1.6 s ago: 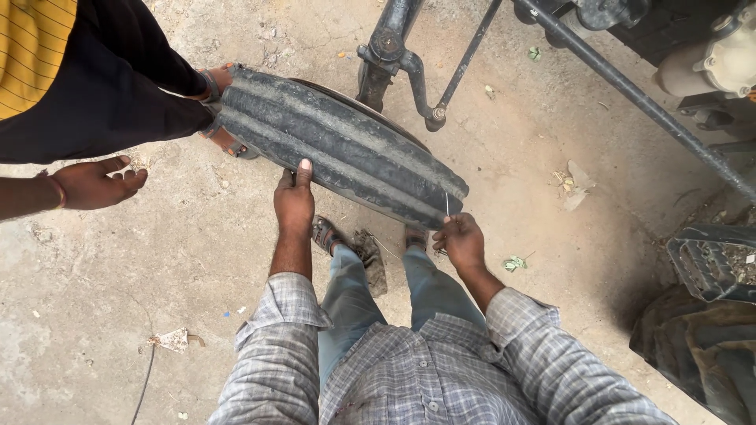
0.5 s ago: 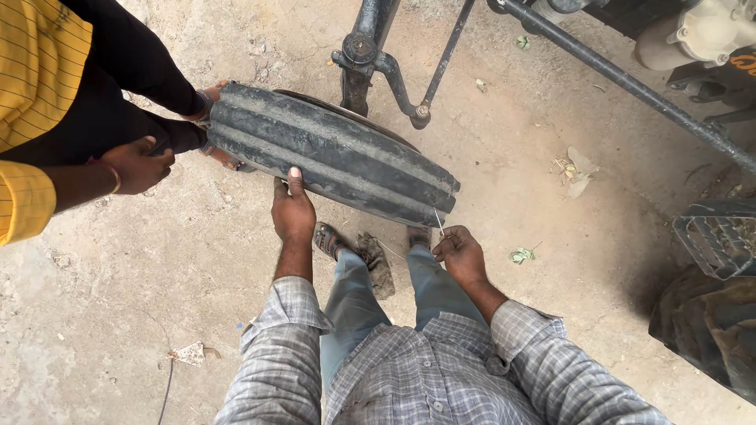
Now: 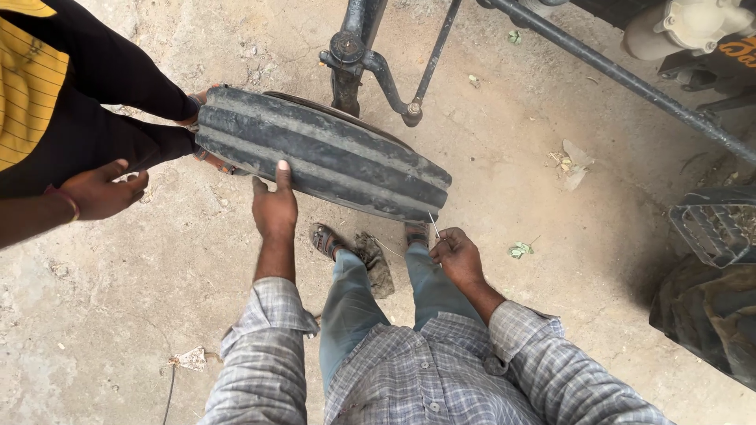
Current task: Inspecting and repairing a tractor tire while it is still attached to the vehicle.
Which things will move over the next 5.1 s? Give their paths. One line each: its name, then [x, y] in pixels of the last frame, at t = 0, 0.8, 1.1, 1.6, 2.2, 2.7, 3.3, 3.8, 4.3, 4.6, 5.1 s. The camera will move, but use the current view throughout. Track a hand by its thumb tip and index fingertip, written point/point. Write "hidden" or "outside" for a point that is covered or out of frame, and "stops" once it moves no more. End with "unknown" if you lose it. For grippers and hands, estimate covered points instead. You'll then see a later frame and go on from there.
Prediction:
ribbed tractor front tire: [324, 152] [334, 152] [340, 163] [334, 164] [332, 163] [339, 165] [338, 160] [325, 150] [324, 149] [321, 148] [309, 144]
thin metal pick tool: [433, 226] [433, 218] [440, 222] [435, 218] [445, 231] [451, 242] [419, 211] [319, 176] [313, 176] [316, 178] hidden
left hand: [283, 164]/[252, 179] [330, 179]/[285, 187] [324, 179]/[290, 187] [328, 181]/[296, 190] [312, 180]/[283, 186] [304, 172]/[266, 181] [316, 178]/[276, 182] [314, 184]/[274, 181] [313, 184]/[274, 180] [313, 184]/[273, 180] [313, 190]/[273, 187]
right hand: [441, 244]/[438, 237] [438, 234]/[436, 232] [446, 237]/[443, 232] [441, 229]/[442, 228] [453, 242]/[451, 242] [458, 247]/[456, 248] [429, 225]/[425, 221] [326, 178]/[319, 169] [317, 174]/[312, 166] [322, 177]/[316, 167] [307, 181]/[305, 177]

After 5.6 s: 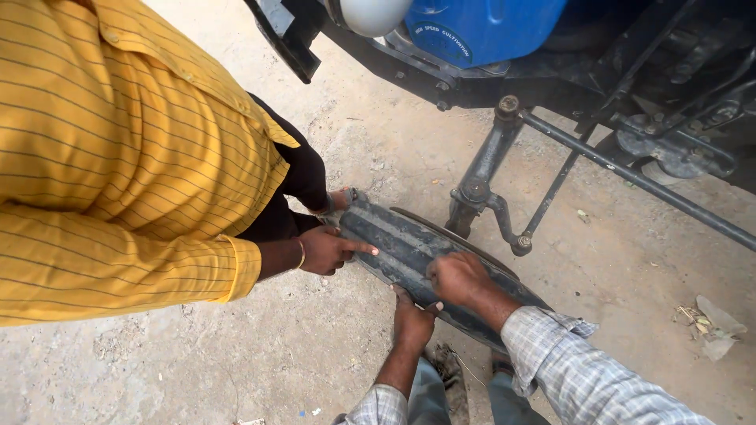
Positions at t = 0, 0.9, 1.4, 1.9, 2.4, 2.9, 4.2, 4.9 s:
ribbed tractor front tire: [428, 262] [437, 254] [415, 231] [408, 235] [410, 245] [416, 253] [437, 267] [430, 263]
thin metal pick tool: hidden [423, 269] [402, 248] [396, 254] [518, 283] [510, 358] [522, 337] [520, 349]
left hand: [343, 229]/[368, 249] [320, 235]/[360, 249] [300, 222]/[342, 235] [387, 272]/[378, 226] [379, 259]/[353, 244] [386, 265]/[356, 264] [431, 301]/[390, 286] [410, 290]/[375, 275]
right hand: [439, 280]/[433, 277] [430, 278]/[423, 271] [416, 264]/[406, 251] [407, 260]/[401, 254] [522, 288]/[517, 280] [520, 370]/[515, 362] [528, 357]/[526, 345] [530, 368]/[525, 362]

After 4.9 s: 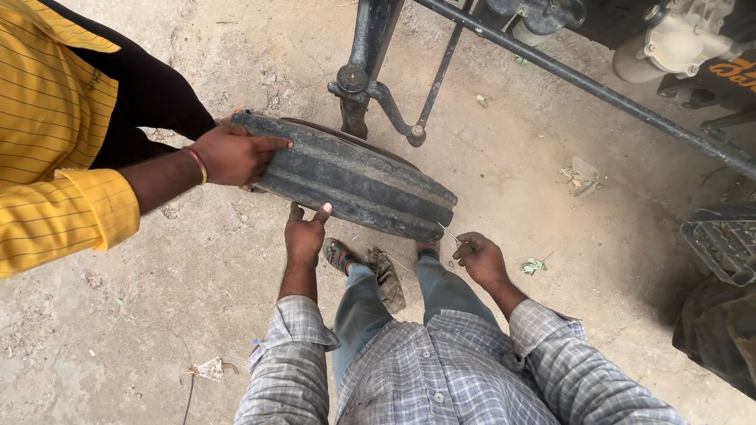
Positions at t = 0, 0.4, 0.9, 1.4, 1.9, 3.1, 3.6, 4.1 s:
ribbed tractor front tire: [345, 176] [341, 174] [341, 174] [343, 169] [334, 161] [343, 161] [353, 166] [342, 159]
thin metal pick tool: [449, 233] [453, 238] [458, 239] [404, 208] [351, 168] [391, 197] [448, 205] [407, 201]
left hand: [330, 207]/[295, 204] [295, 189]/[271, 202] [337, 199]/[294, 205] [320, 186]/[292, 193] [322, 184]/[300, 187] [324, 184]/[303, 188] [323, 181]/[306, 185] [353, 190]/[299, 188]
right hand: [460, 246]/[457, 242] [463, 249]/[459, 245] [469, 252]/[465, 243] [419, 219]/[416, 210] [361, 178]/[363, 172] [406, 199]/[405, 196] [462, 216]/[460, 213] [420, 209]/[421, 210]

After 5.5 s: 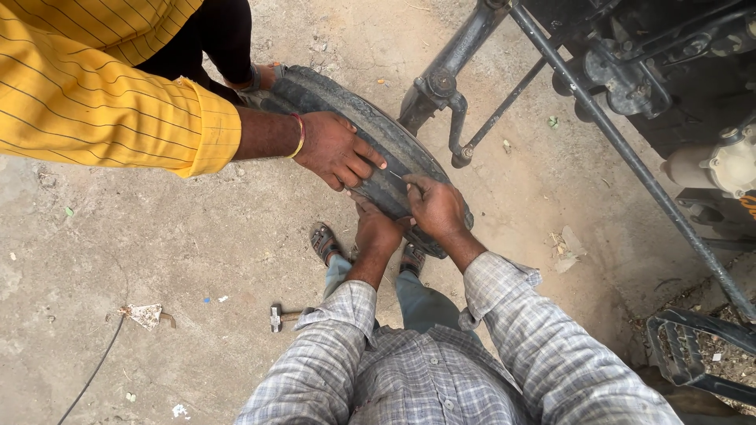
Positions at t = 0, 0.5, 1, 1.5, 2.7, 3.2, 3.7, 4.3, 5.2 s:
ribbed tractor front tire: [380, 149] [378, 140] [381, 146] [377, 142] [363, 163] [309, 147] [397, 177] [443, 138] [423, 123]
thin metal pick tool: [399, 177] [403, 175] [407, 175] [406, 179] hidden hidden hidden [558, 283] [530, 227]
left hand: [412, 223]/[347, 195] [416, 222]/[352, 194] [423, 226]/[355, 197] [421, 222]/[353, 195] [417, 232]/[349, 207] outside outside [423, 140]/[386, 140] [454, 175]/[394, 166]

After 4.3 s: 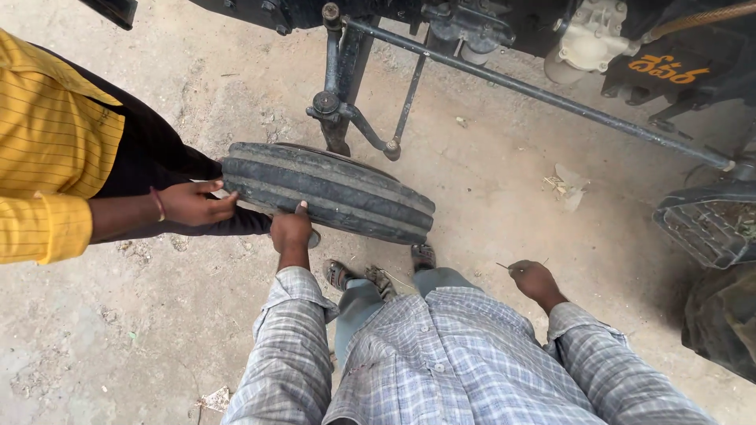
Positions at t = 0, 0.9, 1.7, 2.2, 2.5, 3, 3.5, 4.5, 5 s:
ribbed tractor front tire: [328, 192] [305, 189] [276, 177] [271, 175] [263, 175] [266, 176] [273, 175] [298, 186] [312, 196]
thin metal pick tool: [503, 267] [433, 234] [309, 201] [308, 201] [313, 202] [321, 203] [371, 229] [461, 275] [460, 274]
left hand: [308, 203]/[285, 213] [343, 219]/[301, 229] [324, 215]/[317, 227] [327, 217]/[319, 230] [327, 222]/[319, 232] [325, 221]/[314, 230] [317, 218]/[309, 230] [297, 206]/[294, 214] [285, 204]/[277, 225]
right hand: [512, 272]/[511, 269] [443, 239]/[444, 239] [315, 206]/[314, 198] [315, 203]/[312, 198] [300, 230]/[310, 207] [328, 206]/[326, 202] [317, 212]/[297, 197] [468, 279]/[469, 277] [466, 281]/[466, 279]

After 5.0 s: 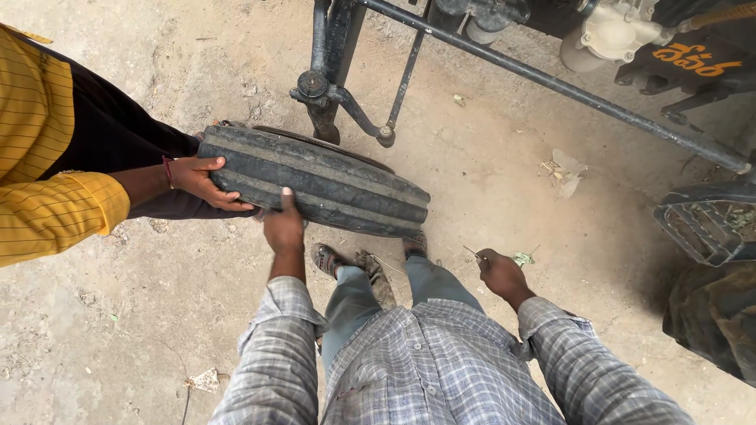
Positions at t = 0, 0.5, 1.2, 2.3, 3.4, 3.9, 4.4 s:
ribbed tractor front tire: [314, 179] [330, 176] [328, 175] [323, 182] [337, 174] [326, 167] [307, 170]
thin metal pick tool: [472, 253] [469, 254] [467, 253] [469, 246] [492, 242] [486, 231] [325, 175]
left hand: [286, 191]/[280, 211] [311, 187]/[295, 194] [336, 200]/[309, 207] [314, 202]/[282, 212] [302, 188]/[283, 209] [315, 183]/[288, 199] [350, 196]/[273, 195]
right hand: [479, 261]/[479, 258] [477, 260]/[476, 259] [475, 261]/[474, 261] [477, 253]/[476, 252] [499, 248]/[499, 247] [495, 238]/[496, 235] [340, 180]/[337, 170]

